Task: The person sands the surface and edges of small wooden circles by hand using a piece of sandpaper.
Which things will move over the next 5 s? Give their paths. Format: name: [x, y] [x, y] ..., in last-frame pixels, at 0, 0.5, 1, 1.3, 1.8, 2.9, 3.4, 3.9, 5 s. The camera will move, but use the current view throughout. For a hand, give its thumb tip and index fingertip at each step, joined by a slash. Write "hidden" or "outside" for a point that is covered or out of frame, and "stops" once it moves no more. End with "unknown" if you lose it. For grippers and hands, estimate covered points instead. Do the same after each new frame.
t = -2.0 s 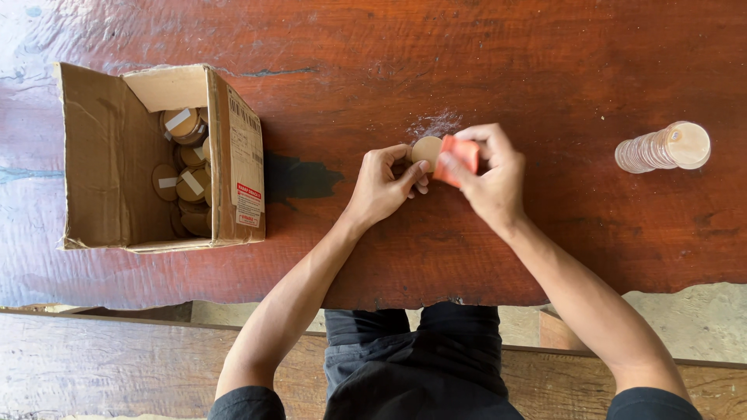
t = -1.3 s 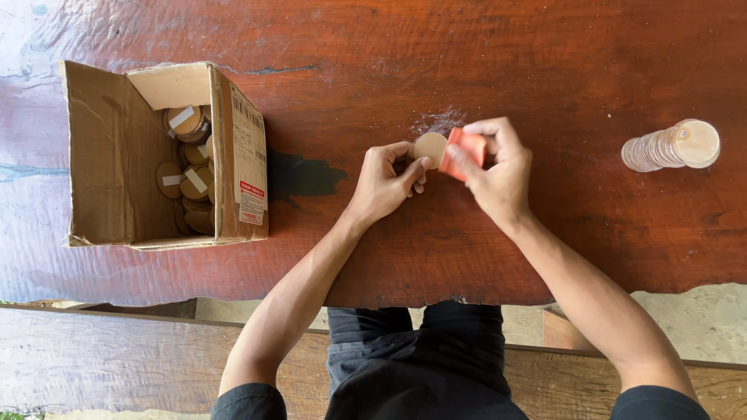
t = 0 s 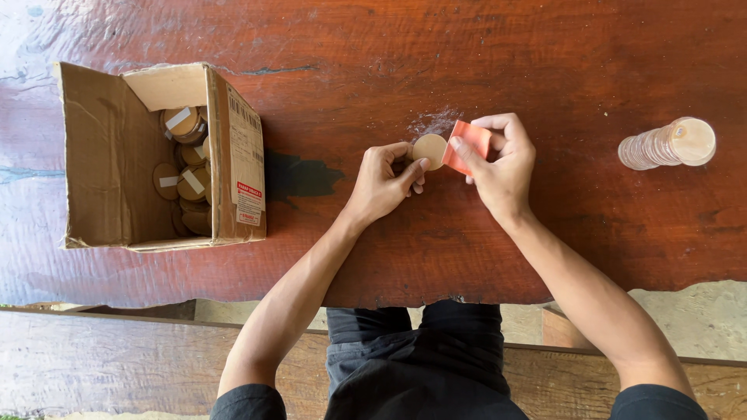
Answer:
folded orange sandpaper: [467, 147] [457, 153] [448, 159] [453, 153] [447, 158] [463, 145] [446, 157] [460, 143] [445, 153]
right hand: [455, 139]/[476, 127] [445, 146]/[463, 132] [434, 153]/[452, 137] [440, 147]/[458, 132] [436, 152]/[454, 136] [450, 138]/[468, 134] [435, 150]/[454, 155] [450, 137]/[469, 139] [434, 149]/[452, 147]

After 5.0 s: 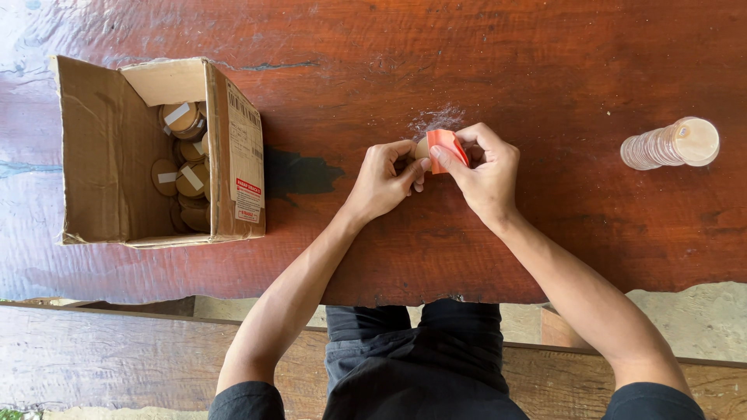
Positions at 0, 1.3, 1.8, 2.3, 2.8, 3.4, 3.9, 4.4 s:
folded orange sandpaper: [446, 150] [459, 137] [456, 139] [441, 153] [441, 151] [456, 138] [466, 131] [457, 137]
small wooden circle: [423, 152] [435, 155] [436, 158] [434, 166] [433, 166] [437, 152] stops
right hand: [435, 146]/[453, 144] [452, 131]/[465, 133] [448, 137]/[460, 140] [431, 148]/[446, 149] [434, 145]/[450, 144] [448, 136]/[462, 137] [460, 127]/[474, 133] [451, 133]/[467, 139]

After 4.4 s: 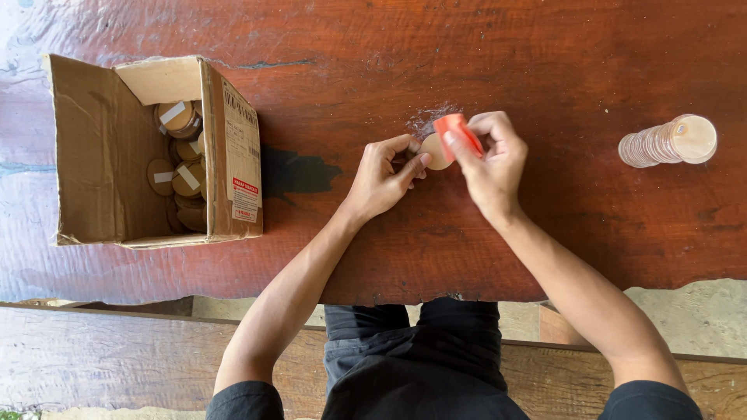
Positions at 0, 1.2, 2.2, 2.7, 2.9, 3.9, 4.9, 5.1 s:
folded orange sandpaper: [455, 135] [456, 133] [445, 138] [451, 135] [447, 136] [446, 132] [465, 107] [466, 120]
small wooden circle: [437, 152] [438, 155] [440, 159] [442, 160] [441, 160] [442, 160] [508, 133] [623, 129]
left hand: [428, 154]/[426, 165] [429, 157]/[428, 166] [431, 161]/[428, 168] [433, 162]/[429, 169] [432, 161]/[429, 169] [432, 161]/[428, 169] [483, 133]/[487, 142] [592, 127]/[589, 133]
right hand: [449, 131]/[465, 137] [450, 129]/[465, 134] [434, 138]/[453, 138] [438, 134]/[457, 133] [437, 137]/[454, 136] [438, 129]/[457, 130] [470, 123]/[473, 111] [463, 117]/[475, 110]

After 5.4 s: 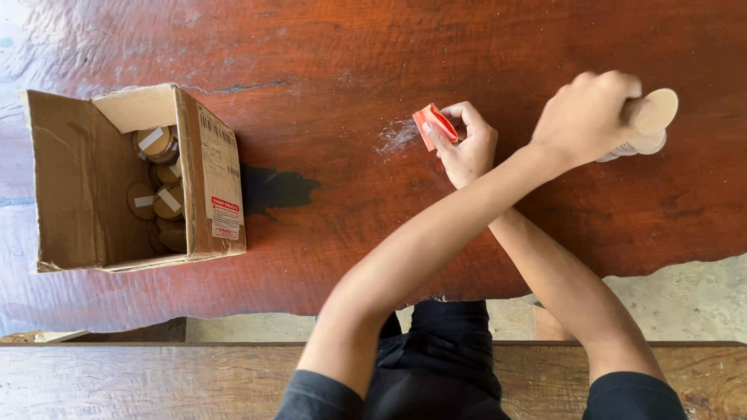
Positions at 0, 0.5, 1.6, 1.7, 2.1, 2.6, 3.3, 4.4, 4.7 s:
folded orange sandpaper: [434, 126] [435, 128] [441, 123] [442, 123] [441, 124] [437, 124] [448, 122] [441, 150] [429, 160]
small wooden circle: [655, 112] [647, 130] stops
small wooden circle: hidden hidden hidden hidden [164, 206] [135, 179] [197, 158] [408, 140] [407, 141]
left hand: [629, 116]/[609, 118] [613, 122]/[610, 123] [169, 227]/[170, 232] [170, 218]/[167, 230] [148, 199]/[159, 195] [122, 171]/[117, 178] [203, 169]/[187, 169] [403, 148]/[399, 149] [405, 149]/[399, 150]
right hand: [431, 123]/[439, 123] [431, 125]/[440, 125] [434, 118]/[442, 130] [434, 118]/[443, 130] [432, 119]/[441, 131] [429, 119]/[438, 129] [440, 114]/[450, 125] [435, 139]/[438, 151] [422, 148]/[426, 164]

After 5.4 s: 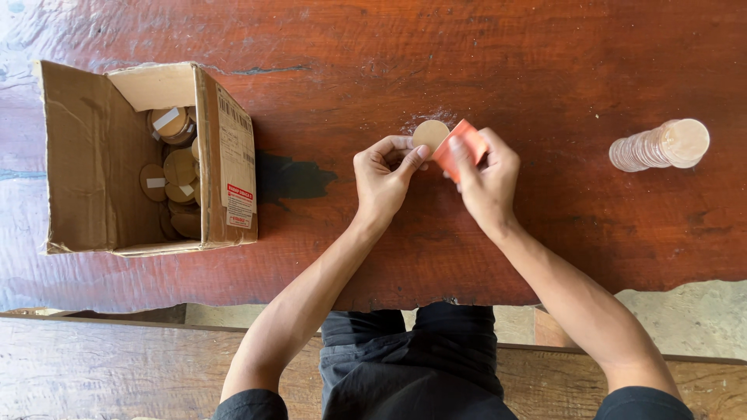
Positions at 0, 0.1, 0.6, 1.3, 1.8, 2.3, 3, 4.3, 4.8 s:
right hand: [454, 138]/[455, 157] [459, 136]/[461, 156] [453, 141]/[457, 160] [448, 146]/[458, 162] [458, 135]/[467, 154] [460, 136]/[467, 151] [438, 149]/[460, 170] [439, 144]/[462, 167] [454, 135]/[468, 155]

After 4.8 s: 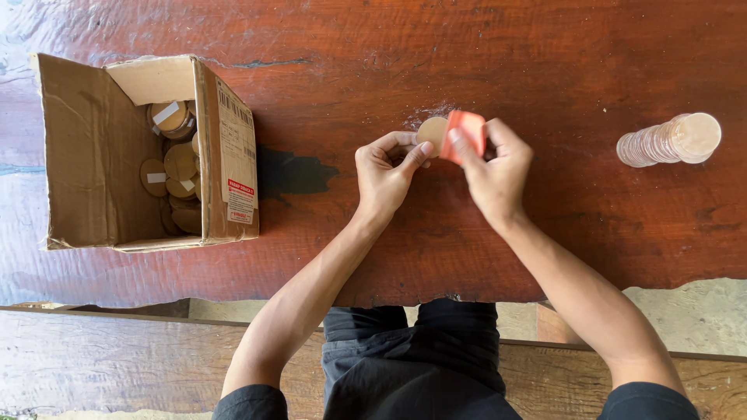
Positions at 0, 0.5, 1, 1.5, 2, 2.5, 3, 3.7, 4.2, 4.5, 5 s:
folded orange sandpaper: [463, 136] [472, 129] [467, 133] [452, 142] [449, 144] [456, 138] [468, 130] [449, 142] [456, 135] [448, 140] [448, 139]
right hand: [457, 130]/[472, 150] [466, 122]/[481, 140] [459, 127]/[474, 140] [441, 136]/[461, 150] [439, 137]/[458, 150] [444, 134]/[463, 145] [457, 122]/[473, 135] [438, 137]/[456, 147] [445, 132]/[463, 137] [435, 136]/[454, 140] [435, 135]/[454, 139]

